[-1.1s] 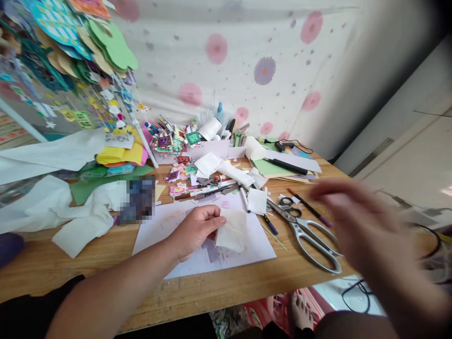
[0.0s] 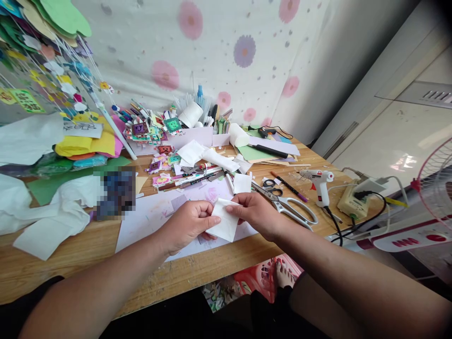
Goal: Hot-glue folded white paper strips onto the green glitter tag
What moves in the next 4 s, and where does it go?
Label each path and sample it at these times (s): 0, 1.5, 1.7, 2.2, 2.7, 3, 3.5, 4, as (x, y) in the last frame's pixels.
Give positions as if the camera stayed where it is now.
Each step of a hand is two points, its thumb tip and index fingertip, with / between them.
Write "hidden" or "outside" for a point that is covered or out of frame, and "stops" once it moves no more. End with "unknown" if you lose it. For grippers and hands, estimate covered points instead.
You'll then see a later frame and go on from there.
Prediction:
folded white tissue paper: (224, 219) (226, 216) (225, 215) (226, 216) (226, 216) (226, 215) (225, 216) (220, 201)
left hand: (227, 219)/(218, 223) (226, 215)/(222, 219) (225, 211)/(219, 219) (224, 209)/(218, 223) (219, 201)/(220, 221) (226, 213)/(220, 221) (226, 214)/(218, 224) (218, 203)/(210, 212)
right hand: (224, 209)/(232, 215) (230, 196)/(233, 206) (231, 195)/(233, 205) (232, 195)/(236, 204) (232, 194)/(235, 204) (230, 195)/(234, 204) (231, 198)/(237, 207) (282, 207)/(278, 203)

